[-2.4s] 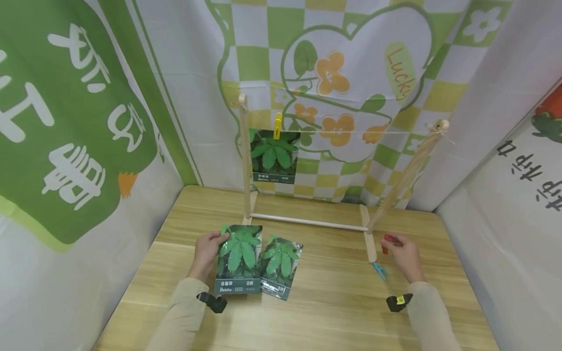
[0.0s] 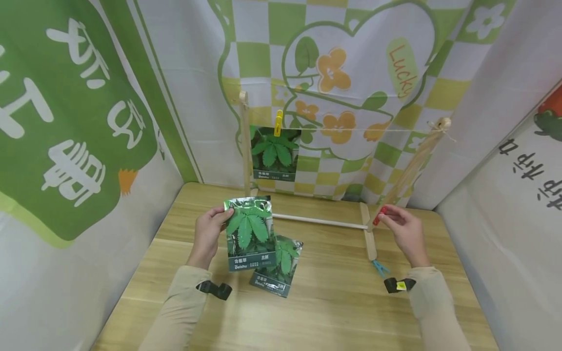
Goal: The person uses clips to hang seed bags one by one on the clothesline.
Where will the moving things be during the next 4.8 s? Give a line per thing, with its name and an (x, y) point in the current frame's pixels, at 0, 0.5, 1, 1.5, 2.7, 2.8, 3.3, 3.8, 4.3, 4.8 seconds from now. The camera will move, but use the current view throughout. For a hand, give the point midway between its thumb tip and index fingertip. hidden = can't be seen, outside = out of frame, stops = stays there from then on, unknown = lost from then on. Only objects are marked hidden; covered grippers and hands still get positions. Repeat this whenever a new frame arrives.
green seed bag: (250, 233) (251, 225) (258, 213) (266, 204) (294, 190) (296, 189) (306, 182) (318, 175) (323, 171) (320, 168)
red clip: (380, 215) (376, 207) (372, 198) (373, 181) (360, 136) (358, 133) (350, 118) (335, 129) (332, 134) (332, 134)
left hand: (226, 208) (228, 201) (232, 188) (241, 181) (270, 168) (272, 166) (282, 160) (293, 153) (299, 150) (296, 149)
right hand: (370, 210) (368, 201) (364, 193) (364, 177) (353, 134) (352, 131) (343, 114) (327, 123) (324, 129) (325, 129)

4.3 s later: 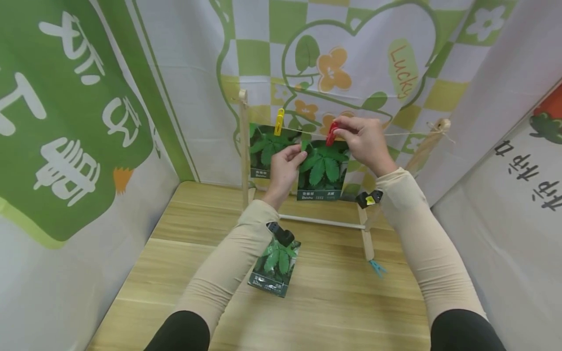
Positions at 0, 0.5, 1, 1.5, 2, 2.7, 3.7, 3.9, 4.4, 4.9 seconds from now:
left hand: (299, 150) (295, 149) (293, 149) (290, 150) (288, 158) (281, 175) (275, 195) (273, 199) (270, 209) (272, 219)
right hand: (324, 129) (325, 129) (330, 137) (329, 150) (330, 163) (334, 182) (343, 199) (343, 203) (349, 211) (357, 221)

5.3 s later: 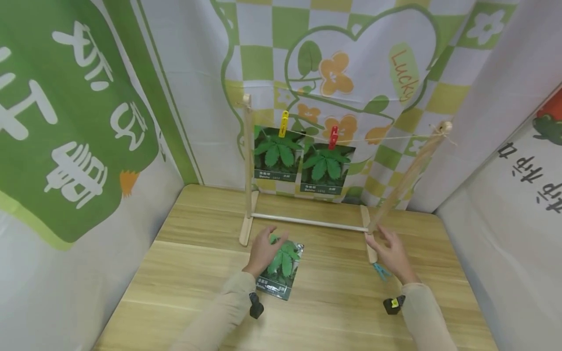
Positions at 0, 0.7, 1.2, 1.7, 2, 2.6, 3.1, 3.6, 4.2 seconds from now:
left hand: (274, 229) (272, 240) (273, 248) (278, 252) (278, 254) (272, 250) (264, 247) stops
right hand: (364, 229) (365, 243) (367, 252) (366, 261) (366, 265) (373, 274) stops

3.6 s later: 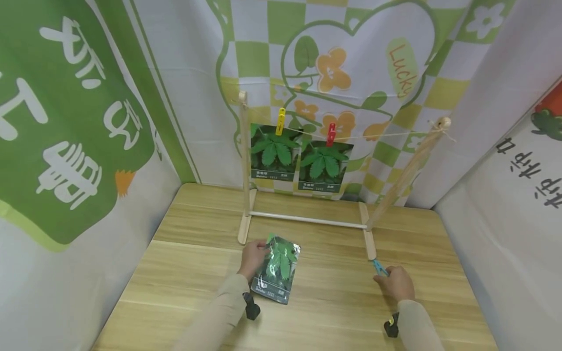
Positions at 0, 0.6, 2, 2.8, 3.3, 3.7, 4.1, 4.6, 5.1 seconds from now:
green seed bag: (277, 269) (282, 264) (283, 256) (282, 254) (284, 252) (284, 249) (284, 247) (285, 244) (287, 239)
blue clip: (379, 268) (380, 268) (375, 262) (374, 254) (376, 250) (380, 247) (380, 244) (385, 233) (386, 225)
left hand: (262, 245) (266, 243) (264, 236) (264, 234) (265, 233) (265, 230) (265, 226) (266, 223) (266, 218)
right hand: (369, 276) (370, 275) (369, 262) (368, 252) (371, 245) (374, 238) (374, 233) (378, 225) (379, 219)

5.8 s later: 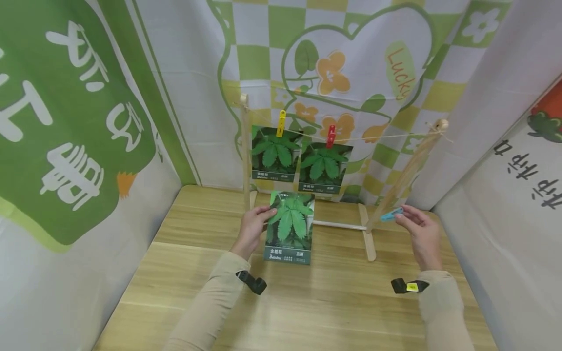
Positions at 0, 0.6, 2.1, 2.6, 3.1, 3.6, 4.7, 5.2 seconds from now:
green seed bag: (290, 227) (295, 220) (308, 208) (315, 204) (323, 198) (333, 197) (365, 182) (371, 179)
blue clip: (392, 214) (402, 205) (403, 175) (409, 165) (406, 150) (404, 137) (386, 141) (385, 142)
left hand: (268, 207) (273, 201) (283, 189) (289, 187) (297, 183) (307, 181) (339, 171) (346, 169)
right hand: (387, 209) (396, 201) (399, 174) (405, 163) (402, 149) (401, 133) (379, 135) (376, 138)

